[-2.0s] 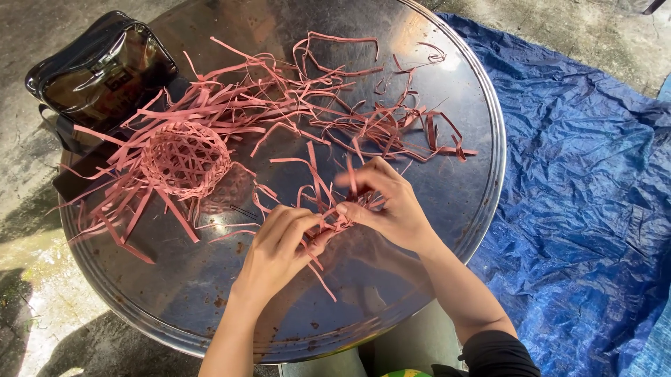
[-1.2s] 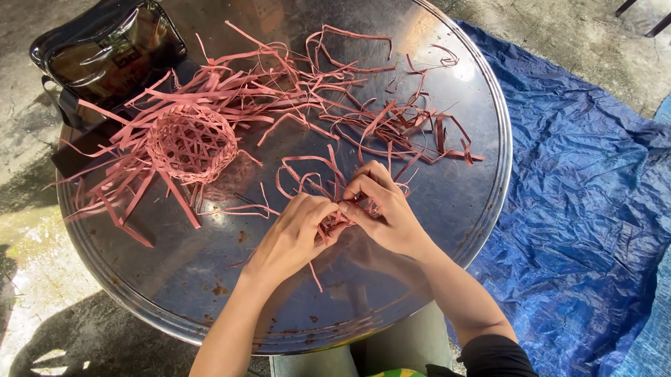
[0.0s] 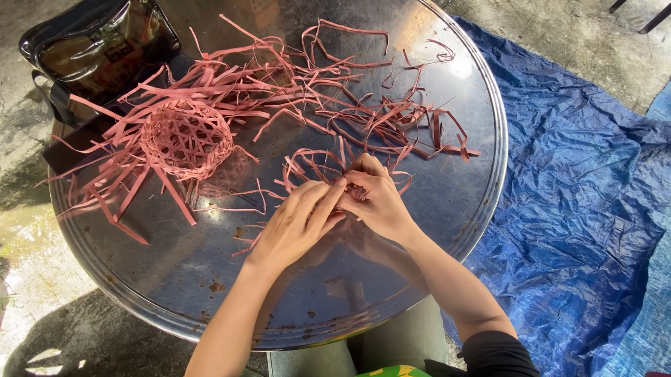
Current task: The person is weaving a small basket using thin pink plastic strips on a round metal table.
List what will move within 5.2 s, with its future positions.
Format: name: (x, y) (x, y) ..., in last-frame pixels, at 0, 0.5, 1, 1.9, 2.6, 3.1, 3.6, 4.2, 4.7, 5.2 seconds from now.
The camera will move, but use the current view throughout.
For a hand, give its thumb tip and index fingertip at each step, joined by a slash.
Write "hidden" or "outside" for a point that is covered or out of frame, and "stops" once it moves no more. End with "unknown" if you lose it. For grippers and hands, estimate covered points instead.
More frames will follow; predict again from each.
partly woven pink strip basket: (338, 198) (333, 191) (331, 190) (318, 196) (318, 197) (317, 198) (318, 194) (325, 194) (315, 187) (314, 183)
left hand: (340, 208)/(346, 181) (341, 199)/(317, 181) (330, 195)/(325, 185) (307, 206)/(310, 204) (308, 205)/(310, 204) (309, 204)/(309, 205) (307, 197)/(311, 196) (323, 203)/(318, 197) (311, 196)/(301, 182) (308, 194)/(307, 171)
right hand: (336, 191)/(342, 194) (342, 180)/(350, 183) (334, 188)/(339, 189) (327, 199)/(325, 198) (318, 199)/(326, 199) (317, 197)/(325, 198) (321, 193)/(329, 195) (332, 184)/(333, 188) (322, 193)/(317, 174) (322, 192)/(320, 170)

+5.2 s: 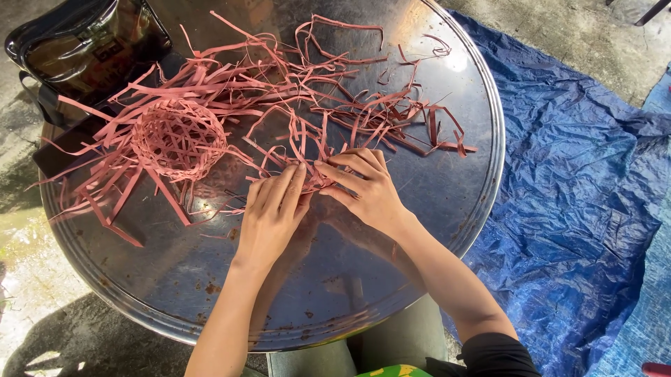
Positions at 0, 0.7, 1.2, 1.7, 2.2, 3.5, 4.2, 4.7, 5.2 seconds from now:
left hand: (306, 190)/(305, 167) (308, 191)/(305, 178) (321, 196)/(320, 186) (322, 199)/(318, 174) (325, 191)/(320, 168) (312, 184)/(315, 162) (321, 204)/(320, 172) (314, 207)/(315, 186) (313, 202)/(314, 188)
right hand: (321, 189)/(318, 166) (321, 188)/(317, 174) (321, 179)/(317, 159) (322, 186)/(324, 182) (325, 187)/(324, 176) (329, 174)/(338, 143) (330, 174)/(328, 171) (319, 189)/(317, 180) (326, 183)/(329, 178)

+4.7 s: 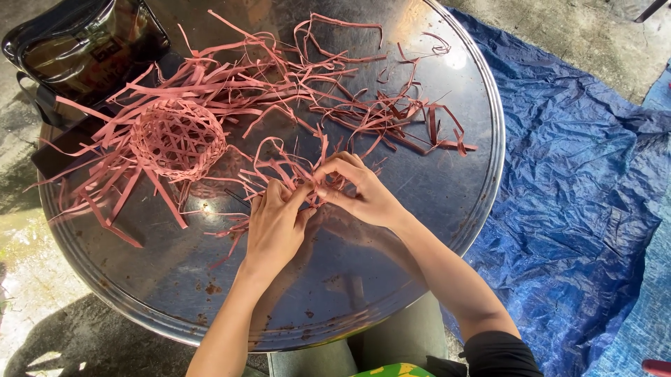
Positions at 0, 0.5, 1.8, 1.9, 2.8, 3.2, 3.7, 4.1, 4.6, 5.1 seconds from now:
left hand: (312, 210)/(313, 188) (311, 205)/(312, 191) (310, 197)/(314, 182) (313, 199)/(313, 179) (306, 186)/(295, 164) (302, 185)/(299, 169) (302, 187)/(301, 173) stops
right hand: (316, 192)/(314, 184) (323, 186)/(327, 181) (322, 183)/(325, 180) (321, 183)/(324, 180) (316, 179)/(313, 169) (315, 184)/(314, 170) (324, 179)/(317, 168) (323, 182)/(320, 169) (320, 184)/(315, 171) (319, 185)/(316, 173)

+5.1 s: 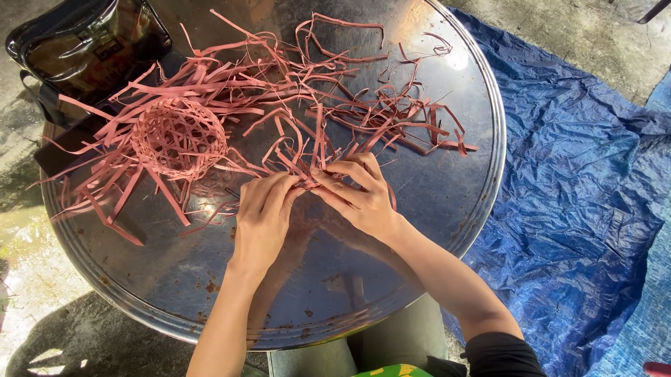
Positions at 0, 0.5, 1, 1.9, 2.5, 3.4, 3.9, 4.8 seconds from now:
partly woven pink strip basket: (307, 180) (313, 186) (318, 185) (318, 182) (319, 185) (321, 187) (320, 199) (316, 180)
left hand: (300, 187)/(298, 179) (315, 196)/(300, 179) (317, 196)/(324, 183) (311, 197)/(309, 168) (312, 200)/(311, 185) (310, 203)/(315, 192) (315, 212)/(313, 187) (314, 185)/(310, 166)
right hand: (317, 187)/(314, 174) (318, 179)/(312, 173) (317, 182)/(319, 180) (317, 187)/(316, 165) (327, 176)/(323, 173) (321, 186)/(321, 186) (325, 211)/(328, 182) (320, 191)/(319, 168)

